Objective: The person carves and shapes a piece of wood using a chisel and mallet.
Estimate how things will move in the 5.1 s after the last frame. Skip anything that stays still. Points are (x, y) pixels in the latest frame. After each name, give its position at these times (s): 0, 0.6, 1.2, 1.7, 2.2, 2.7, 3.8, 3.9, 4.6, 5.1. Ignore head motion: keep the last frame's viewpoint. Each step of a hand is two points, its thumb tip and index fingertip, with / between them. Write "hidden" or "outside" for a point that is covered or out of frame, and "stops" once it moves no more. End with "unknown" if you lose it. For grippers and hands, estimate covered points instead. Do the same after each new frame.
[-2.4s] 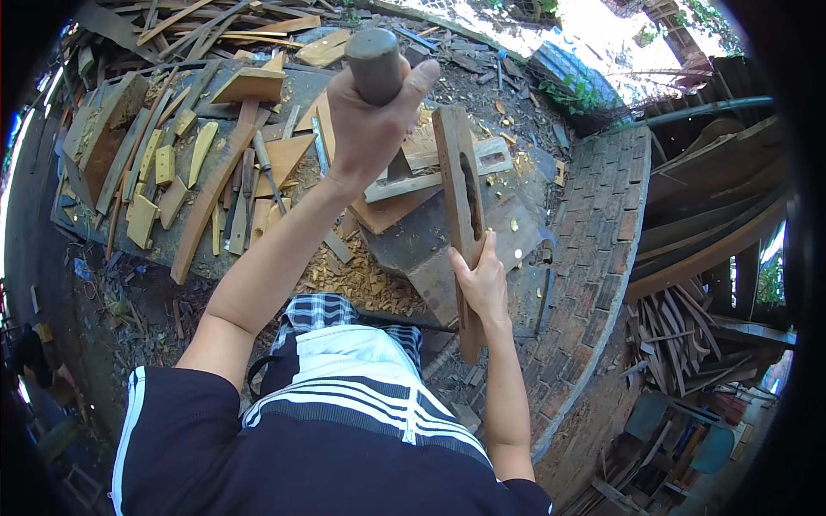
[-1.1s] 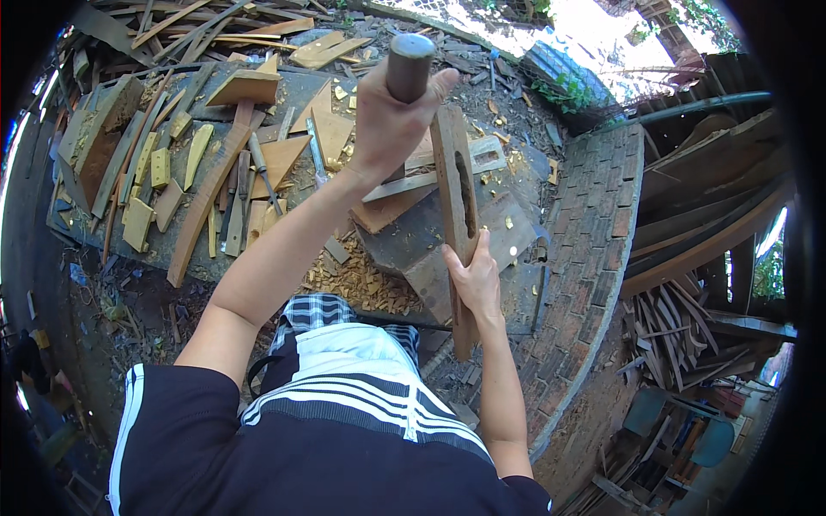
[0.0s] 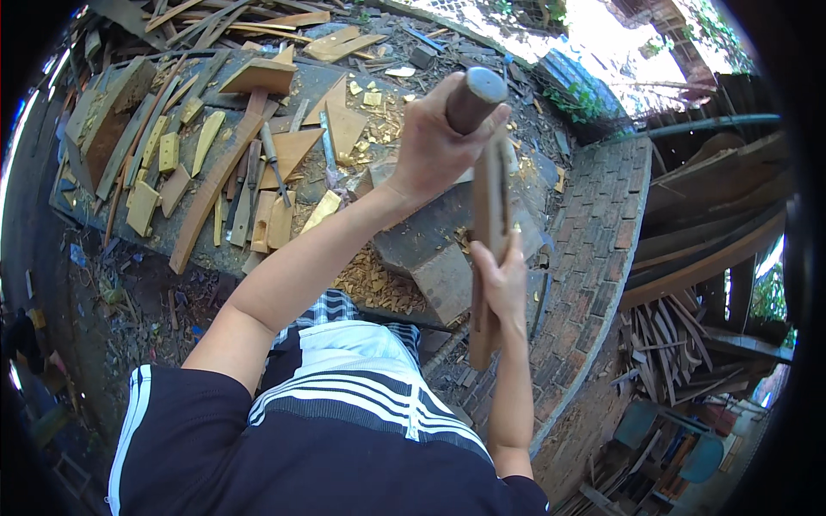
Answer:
large chisel with round wooden handle: (470, 108) (523, 162) (531, 230) (489, 262) (406, 72) (415, 74) (431, 81) (435, 79) (479, 127) (499, 156)
long curved slotted wooden bar (mallet): (490, 232) (711, 266) (600, 250) (472, 186) (472, 225) hidden (472, 223) (473, 225) (506, 211) (616, 199)
left hand: (507, 118)/(488, 103) (528, 168)/(524, 145) (534, 227)/(533, 215) (503, 251)/(499, 244) (457, 73)/(436, 91) (464, 77)/(442, 95) (480, 88)/(462, 88) (482, 88)/(463, 89) (505, 133)/(491, 118) (503, 165)/(499, 141)
right hand: (476, 245)/(498, 231) (605, 330)/(641, 268) (543, 323)/(580, 292) (462, 266)/(494, 232) (458, 255)/(497, 236) unknown

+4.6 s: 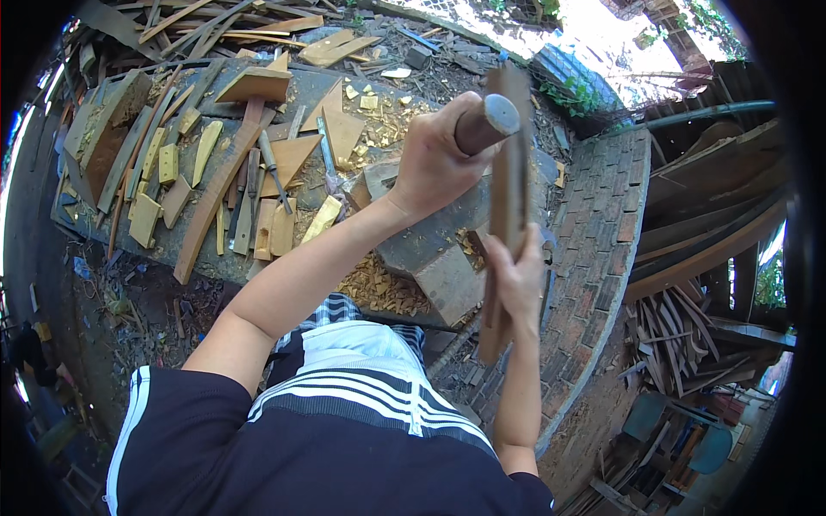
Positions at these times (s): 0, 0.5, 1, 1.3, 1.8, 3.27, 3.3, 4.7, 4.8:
large chisel with round wooden handle: (478, 130) (498, 159) (508, 195) (504, 284) (407, 73) (528, 209) (531, 211) (451, 82) (453, 85)
long curved slotted wooden bar (mallet): (507, 213) (616, 200) (568, 223) (532, 225) (487, 220) (588, 226) (611, 233) (490, 216) (489, 217)
left hand: (503, 136)/(489, 122) (503, 169)/(498, 145) (519, 201)/(513, 180) (500, 269)/(500, 263) (462, 69)/(438, 103) (536, 210)/(532, 195) (535, 212)/(532, 197) (498, 81)/(478, 107) (498, 85)/(479, 110)
right hand: (491, 238)/(512, 227) (563, 302)/(599, 257) (525, 316)/(556, 271) (516, 258)/(533, 241) (474, 246)/(508, 227) (547, 320)/(591, 281) (550, 324)/(594, 286) (477, 240)/(510, 226) (477, 240)/(509, 226)

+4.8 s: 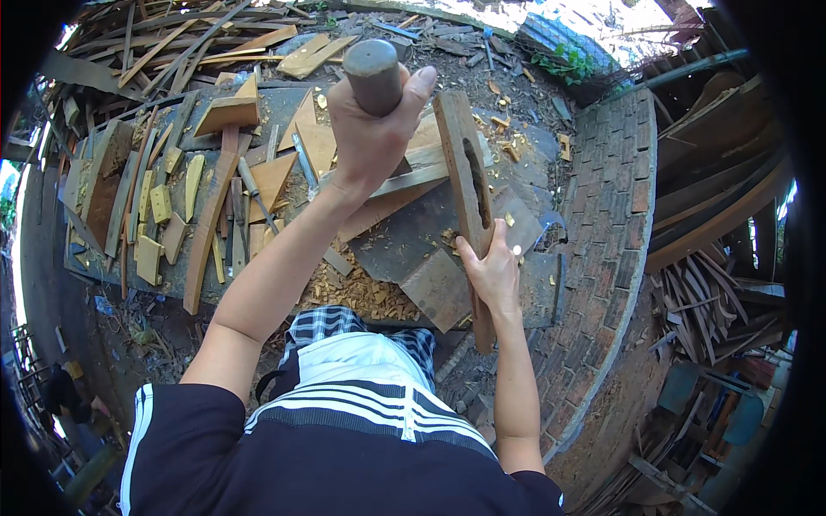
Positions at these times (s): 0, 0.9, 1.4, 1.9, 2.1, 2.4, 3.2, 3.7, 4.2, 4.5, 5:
large chisel with round wooden handle: (377, 88) (428, 99) (490, 157) (512, 175) (512, 199) (482, 173) (390, 88) (422, 82) (456, 110) (512, 170) (531, 191)
long curved slotted wooden bar (mallet): (474, 213) (694, 227) (560, 182) (605, 208) (539, 231) (480, 227) (473, 213) (472, 212) (610, 183) (571, 189) (655, 233)
left hand: (428, 74)/(413, 109) (468, 100)/(451, 83) (503, 163)/(487, 138) (516, 182)/(509, 158) (521, 200)/(508, 177) (495, 181)/(493, 157) (441, 79)/(420, 94) (469, 85)/(448, 82) (495, 113)/(474, 102) (521, 174)/(512, 152) (534, 193)/(527, 173)
right hand: (462, 240)/(498, 219) (592, 258)/(613, 207) (538, 288)/(576, 235) (542, 305)/(577, 256) (520, 246)/(538, 220) (464, 236)/(496, 219) (459, 238)/(495, 217) (460, 239)/(495, 218) (572, 240)/(599, 204) (542, 295)/(581, 247) (555, 325)/(599, 278)

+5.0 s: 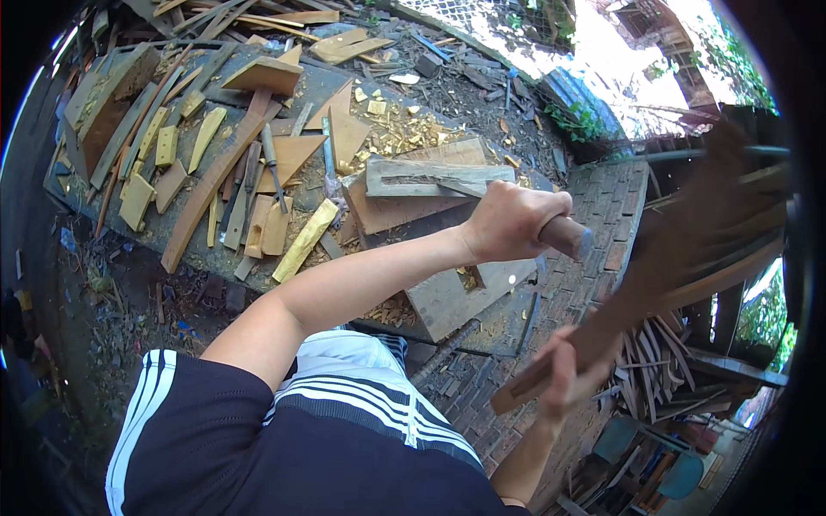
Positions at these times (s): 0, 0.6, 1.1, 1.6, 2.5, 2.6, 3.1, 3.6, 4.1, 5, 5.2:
large chisel with round wooden handle: (556, 232) (516, 230) (472, 104) (498, 106) (542, 154) (559, 164) (550, 198) (539, 234) (483, 164) (461, 95) (489, 130)
long curved slotted wooden bar (mallet): (645, 284) (490, 260) (486, 231) (484, 235) (591, 218) (671, 257) (589, 250) (491, 268) (488, 238) (485, 231) (485, 232)
left hand: (557, 235)/(558, 218) (539, 226)/(527, 220) (517, 105)/(501, 120) (532, 118)/(514, 125) (548, 168)/(550, 145) (563, 179)/(560, 154) (555, 207)/(554, 185) (546, 236)/(546, 217) (519, 176)/(500, 175) (468, 34)/(472, 51) (522, 48)/(511, 62)
right hand: (559, 343)/(593, 312) (477, 257)/(504, 247) (471, 254)/(502, 244) (469, 254)/(499, 243) (564, 297)/(601, 268) (604, 325)/(631, 298) (554, 323)/(591, 291) (480, 261)/(501, 251) (475, 253)/(505, 245) stops

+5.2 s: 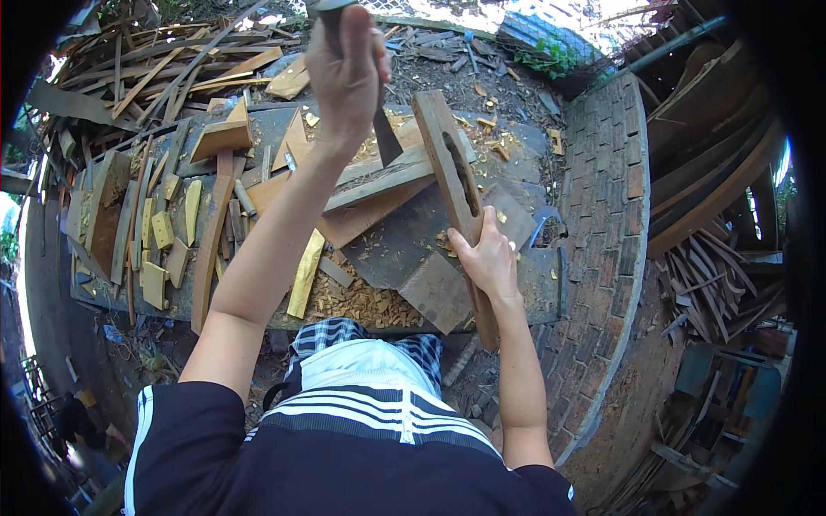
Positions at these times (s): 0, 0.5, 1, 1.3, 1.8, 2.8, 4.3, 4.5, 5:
large chisel with round wooden handle: (376, 111) (400, 111) (404, 111) (404, 111) (414, 54) (426, 66) (325, 59) (339, 59) (384, 72)
long curved slotted wooden bar (mallet): (462, 206) (459, 205) (458, 207) (459, 208) (462, 202) (569, 89) (456, 195) (455, 196) (476, 195)
left hand: (347, 17)/(372, 32) (396, 18)/(409, 51) (402, 17)/(411, 52) (400, 17)/(411, 51) (450, 54)/(432, 57) (451, 66)/(439, 47) (365, 40)/(347, 54) (379, 44)/(357, 55) (421, 66)/(398, 58)
right hand: (453, 234)/(485, 212) (450, 235)/(481, 215) (451, 236)/(480, 215) (451, 236)/(481, 217) (454, 234)/(484, 211) (510, 130)/(542, 71) (448, 224)/(480, 202) (446, 226)/(479, 202) (464, 204)/(474, 198)

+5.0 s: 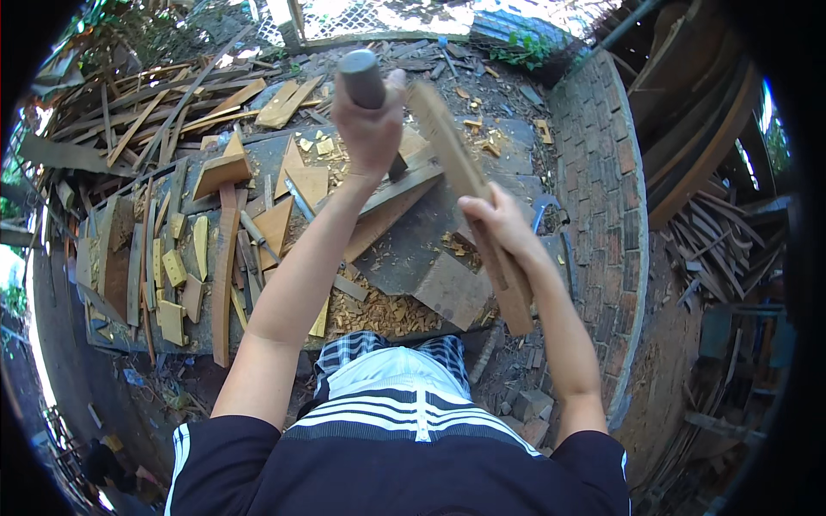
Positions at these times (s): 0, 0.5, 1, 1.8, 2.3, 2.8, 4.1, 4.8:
large chisel with round wooden handle: (366, 88) (383, 87) (411, 96) (379, 70) (298, 83) (322, 87) (390, 109) (374, 105)
long curved slotted wooden bar (mallet): (472, 191) (498, 107) (532, 93) (461, 195) (456, 192) (454, 192) (488, 132) (468, 203)
left hand: (400, 77)/(378, 73) (414, 80)/(392, 65) (438, 92)/(421, 74) (420, 80)/(407, 82) (344, 68)/(330, 77) (362, 73)/(347, 81) (421, 103)/(406, 93) (414, 95)/(397, 108)
right hand: (462, 201)/(471, 194) (501, 153)/(522, 102) (512, 138)/(529, 57) (456, 219)/(485, 185) (451, 218)/(479, 189) (448, 218)/(478, 187) (484, 201)/(503, 130) (460, 226)/(486, 194)

